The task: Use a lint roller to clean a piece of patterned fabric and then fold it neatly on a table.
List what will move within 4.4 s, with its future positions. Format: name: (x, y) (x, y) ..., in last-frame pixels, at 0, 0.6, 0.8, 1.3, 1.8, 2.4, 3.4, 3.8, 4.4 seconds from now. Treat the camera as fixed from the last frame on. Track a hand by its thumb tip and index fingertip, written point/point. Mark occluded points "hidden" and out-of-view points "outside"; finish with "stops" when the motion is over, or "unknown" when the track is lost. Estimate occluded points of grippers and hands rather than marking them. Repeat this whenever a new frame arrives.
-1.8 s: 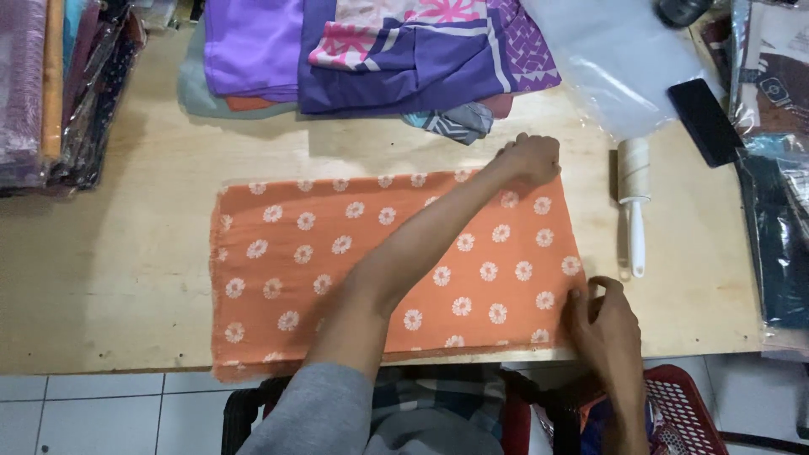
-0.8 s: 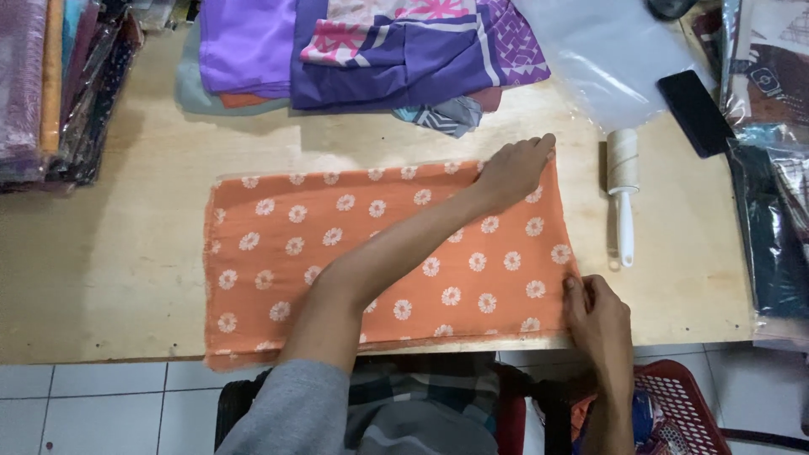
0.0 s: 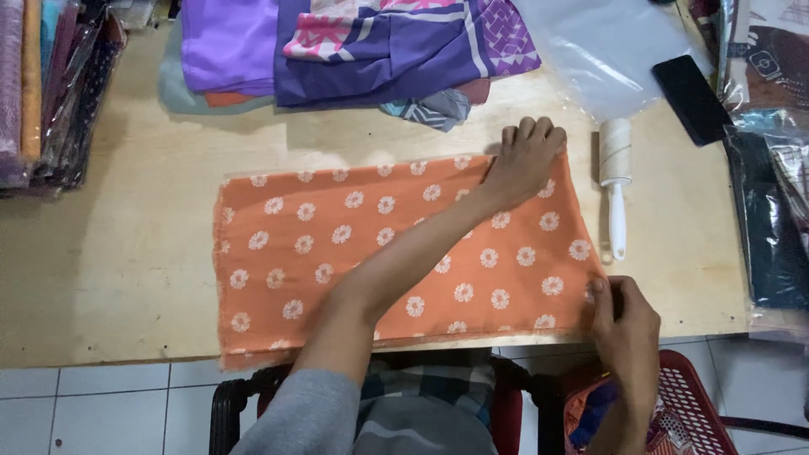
orange floral fabric: (407, 255) (408, 250) (406, 251) (545, 200) (730, 153) (428, 234) (409, 243) (410, 244) (420, 228)
left hand: (549, 151)/(557, 147) (560, 137)/(561, 140) (561, 140)/(561, 143) outside/(653, 3) unknown
right hand: (597, 284)/(598, 291) (602, 283)/(605, 288) (599, 284)/(605, 288) (780, 225)/(781, 226) (764, 204)/(776, 156) (262, 332)/(267, 319) (502, 116)/(508, 122) (501, 121)/(521, 141) (526, 103)/(545, 118)

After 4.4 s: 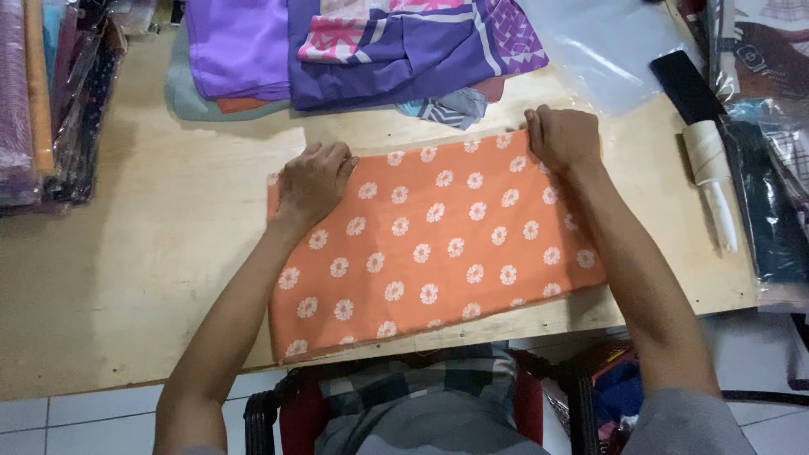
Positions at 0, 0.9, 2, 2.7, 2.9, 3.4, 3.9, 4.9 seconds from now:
left hand: (352, 158)/(342, 162) (363, 210)/(358, 175) (372, 259)/(364, 216) (390, 217)/(380, 179) (326, 200)/(303, 166) (394, 269)/(389, 225) (350, 291)/(339, 250) (307, 259)/(285, 221)
right hand: (533, 113)/(550, 127) (498, 180)/(504, 144) (543, 192)/(554, 161) (472, 193)/(471, 160) (530, 173)/(541, 142) (444, 254)/(443, 215) (564, 234)/(579, 207) (601, 246)/(619, 220)

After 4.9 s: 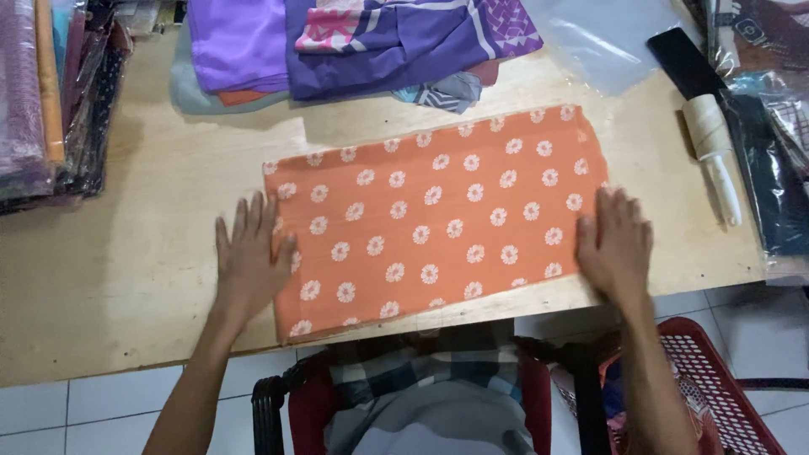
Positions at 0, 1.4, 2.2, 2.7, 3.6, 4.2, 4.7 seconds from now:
white lint roller: (713, 150) (383, 227) (573, 145) (532, 173) (518, 194) (601, 179) (426, 279)
left hand: (296, 235)/(275, 200) (372, 247)/(346, 164) (373, 247)/(346, 165) (373, 270)/(355, 174) (385, 284)/(383, 202) (382, 297)/(380, 209) (377, 295)/(377, 201)
right hand: (585, 216)/(604, 191) (418, 274)/(426, 270) (574, 186)/(590, 210) (534, 242)/(548, 238) (516, 239)/(536, 260) (592, 230)/(599, 244) (445, 334)/(461, 334)

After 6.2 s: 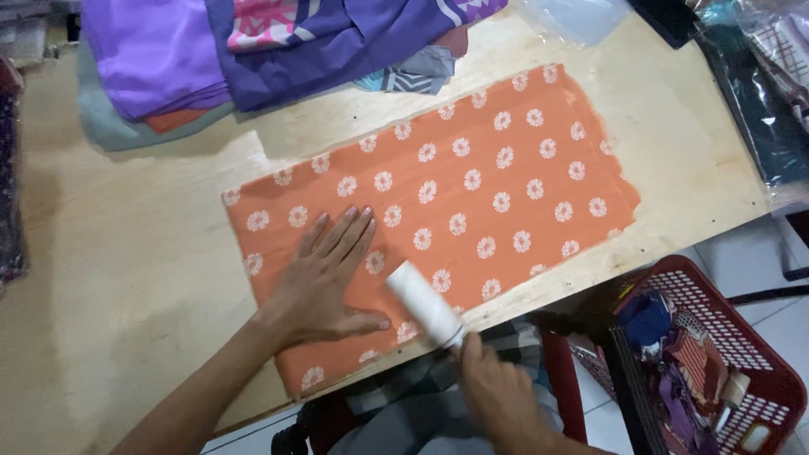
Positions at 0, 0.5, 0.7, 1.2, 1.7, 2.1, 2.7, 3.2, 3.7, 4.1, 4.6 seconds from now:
white lint roller: (430, 311) (618, 219) (681, 218) (644, 207) (421, 310) (456, 280) (637, 209) (353, 325) (357, 327) (527, 239) (630, 209)
left hand: (387, 332)/(367, 224) (391, 331)/(369, 224) (389, 332)/(372, 227) (453, 452)/(471, 425) (389, 296)/(361, 218) (380, 301)/(366, 227) (381, 305)/(365, 233) (285, 334)/(256, 277) (329, 344)/(292, 291) (335, 350)/(310, 294) (338, 340)/(313, 290)
right hand: (460, 358)/(474, 353) (614, 268)/(628, 288) (673, 262)/(683, 284) (643, 264)/(643, 276) (467, 361)/(470, 345) (482, 338)/(493, 338) (628, 258)/(631, 275) (396, 385)/(407, 364) (395, 376)/(411, 374) (532, 295)/(552, 308) (610, 272)/(620, 290)

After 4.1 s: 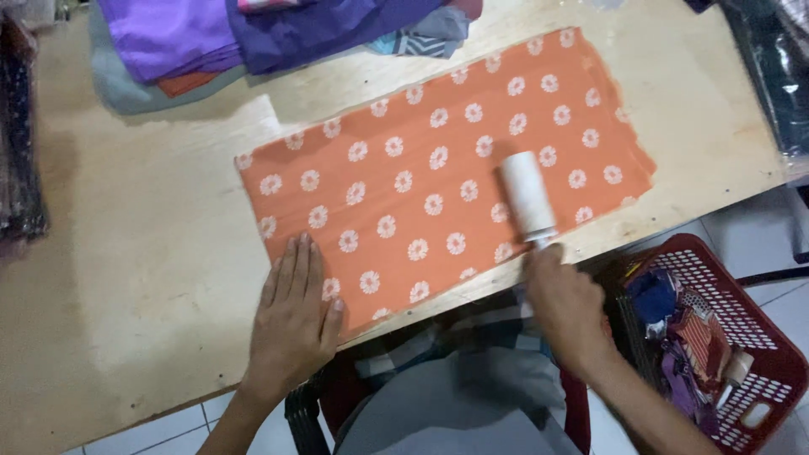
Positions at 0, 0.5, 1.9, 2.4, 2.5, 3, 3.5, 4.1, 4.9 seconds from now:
white lint roller: (530, 202) (634, 169) (602, 51) (328, 136) (328, 131) (481, 57) (623, 26) (355, 159) (579, 48)
left hand: (337, 302)/(313, 247) (340, 293)/(316, 244) (316, 180)/(270, 151) (307, 147)/(280, 120) (318, 154)/(286, 118) (321, 154)/(290, 119) (323, 161)/(288, 122) (322, 173)/(293, 129) (325, 172)/(290, 130)
right hand: (534, 258)/(554, 271) (613, 233)/(624, 253) (593, 123)/(600, 132) (371, 180)/(373, 187) (373, 182)/(375, 185) (492, 117)/(498, 119) (606, 76)/(620, 96) (399, 204)/(406, 210) (574, 96)/(585, 113)

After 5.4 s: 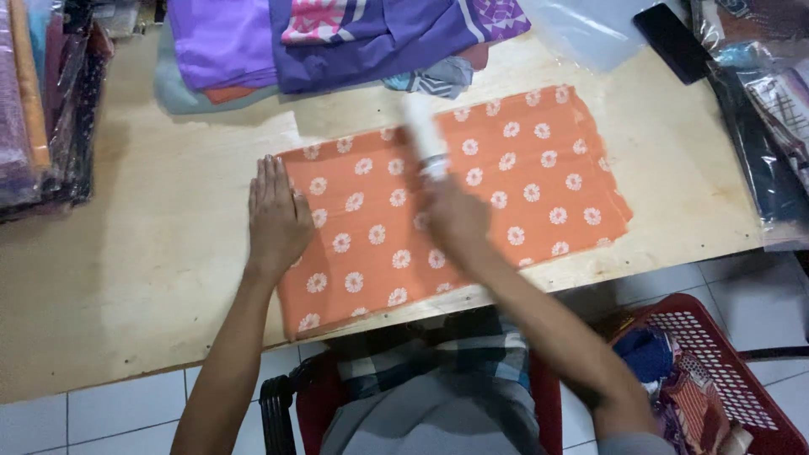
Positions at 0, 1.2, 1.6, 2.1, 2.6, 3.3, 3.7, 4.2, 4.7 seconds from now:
white lint roller: (426, 136) (305, 176) (447, 122) (619, 113) (351, 189) (570, 108) (601, 106) (333, 203) (333, 204)
left hand: (296, 194)/(279, 160) (292, 195)/(276, 157) (295, 185)/(273, 155) (294, 191)/(274, 159) (328, 211)/(309, 170) (332, 213)/(313, 171) (331, 212)/(312, 177) (318, 204)/(298, 165) (321, 206)/(304, 173)
right hand: (432, 196)/(445, 188) (327, 222)/(337, 229) (450, 173)/(451, 186) (598, 153)/(613, 173) (381, 236)/(387, 242) (567, 159)/(582, 157) (576, 148)/(585, 170) (364, 251)/(368, 252) (356, 260)/(362, 259)

